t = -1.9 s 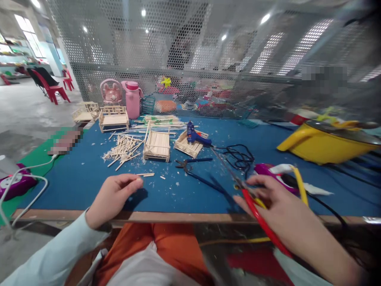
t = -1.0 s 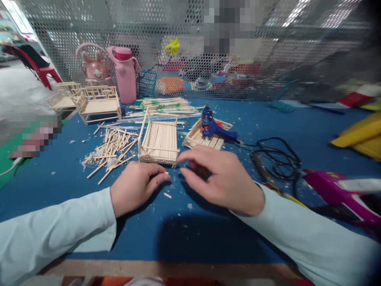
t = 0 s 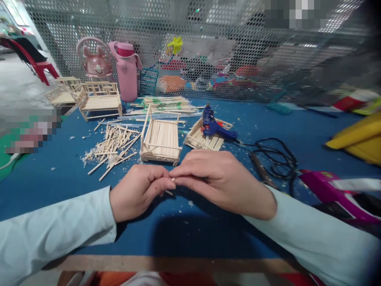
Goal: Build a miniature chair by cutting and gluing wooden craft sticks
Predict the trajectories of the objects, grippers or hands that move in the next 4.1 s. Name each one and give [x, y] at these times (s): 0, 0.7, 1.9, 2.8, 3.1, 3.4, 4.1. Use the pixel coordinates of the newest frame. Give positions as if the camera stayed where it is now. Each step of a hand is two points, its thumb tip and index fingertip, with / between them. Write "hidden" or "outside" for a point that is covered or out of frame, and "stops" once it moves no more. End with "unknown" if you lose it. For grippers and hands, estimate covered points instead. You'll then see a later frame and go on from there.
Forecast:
blue hot glue gun: [214, 126] [214, 126] [214, 126] [212, 124] [218, 122] [235, 108] hidden
unfinished stick chair with long post: [161, 139] [166, 142] [169, 142] stops
left hand: [177, 179]/[167, 195] [163, 153]/[179, 116] [163, 150]/[185, 124] [160, 145]/[184, 125] [163, 148]/[187, 120] [167, 152]/[179, 148] [174, 147]/[174, 150]
right hand: [174, 176]/[168, 177] [173, 156]/[169, 154] [194, 157]/[192, 152] [217, 137]/[209, 126] [217, 130]/[215, 123] [219, 123]/[218, 123] unknown

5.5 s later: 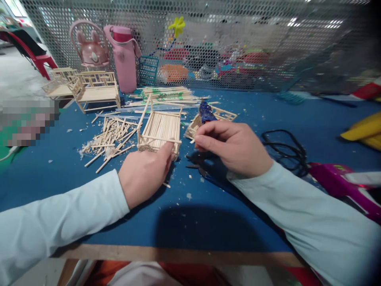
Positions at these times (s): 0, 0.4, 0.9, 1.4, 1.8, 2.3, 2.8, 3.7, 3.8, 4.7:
red and yellow handled cutters: [271, 212] [271, 212] [271, 212] [271, 212] [271, 212] [272, 172] [259, 163] [263, 166] stops
short wooden stick piece: [193, 141] [188, 146] [183, 150] [177, 155] [176, 157] [166, 167] hidden hidden hidden hidden
left hand: [168, 155]/[168, 144] [167, 150]/[165, 153] [169, 170]/[164, 172] [169, 155]/[173, 150] [174, 156]/[177, 159] [162, 161]/[164, 168] [165, 166]/[167, 172] [166, 148]/[165, 154] [168, 148]/[168, 152] [168, 149]/[172, 151]
right hand: [190, 140]/[195, 143] [184, 153]/[189, 155] [191, 144]/[192, 145] [175, 157]/[186, 141] [175, 158]/[178, 134] [254, 202]/[246, 182] [252, 186]/[246, 166] [170, 151]/[176, 154] [170, 151]/[176, 154] [168, 154]/[175, 155]

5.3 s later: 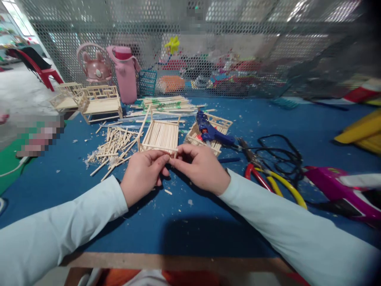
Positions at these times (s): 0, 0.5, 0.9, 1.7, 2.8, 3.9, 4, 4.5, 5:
blue hot glue gun: [211, 131] [211, 131] [211, 131] [211, 131] [211, 131] [254, 157] [243, 171] [233, 168] [224, 165]
left hand: [167, 156]/[172, 158] [167, 154]/[174, 156] [146, 164]/[150, 160] [160, 163]/[164, 163] [165, 157]/[167, 161] [147, 161]/[146, 168] stops
right hand: [168, 158]/[174, 163] [170, 156]/[174, 161] [166, 156]/[170, 159] [166, 157]/[169, 159] [182, 150]/[184, 135] [241, 167]/[231, 148] [231, 179]/[215, 162] unknown

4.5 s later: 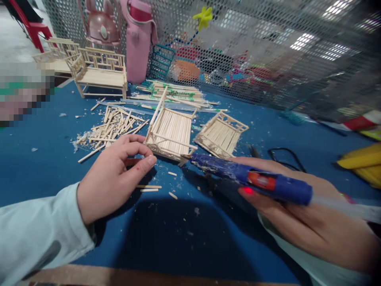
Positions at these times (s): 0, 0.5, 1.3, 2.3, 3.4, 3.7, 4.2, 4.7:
blue hot glue gun: [265, 183] [252, 177] [312, 147] [221, 134] [225, 136] stops
left hand: [156, 157]/[152, 164] [156, 157]/[153, 166] [173, 159]/[173, 158] [179, 145]/[175, 145] [182, 149]/[181, 147] [181, 148]/[182, 145] [182, 148]/[187, 148] [181, 149]/[185, 148]

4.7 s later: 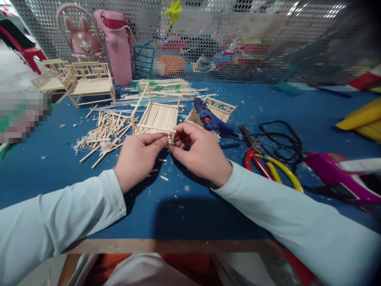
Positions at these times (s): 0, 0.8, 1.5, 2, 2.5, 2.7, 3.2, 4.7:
unfinished stick chair with long post: [157, 122] [157, 123] [165, 122] [160, 126] [162, 126] stops
left hand: [168, 138]/[173, 137] [157, 148]/[160, 137] [157, 140]/[157, 142] [163, 139]/[153, 141] [162, 137]/[155, 139] [164, 136]/[151, 139] [166, 138]/[152, 140] [167, 137]/[178, 117]

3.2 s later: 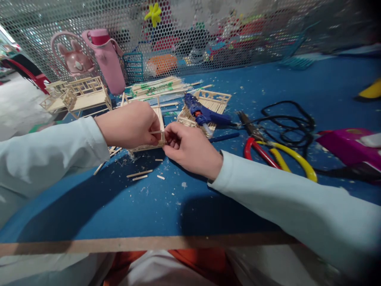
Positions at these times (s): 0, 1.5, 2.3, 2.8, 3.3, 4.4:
unfinished stick chair with long post: [156, 128] [157, 130] [157, 131] [157, 131] [157, 131] [145, 128]
left hand: [159, 139]/[147, 142] [160, 137]/[170, 116] [159, 135]/[173, 110] [157, 133]/[175, 110] [159, 135]/[179, 111] [137, 175]/[141, 171]
right hand: [168, 146]/[167, 144] [166, 144]/[164, 144] [171, 145]/[163, 135] [175, 135]/[169, 135] [172, 142]/[167, 139] [177, 126]/[183, 133]

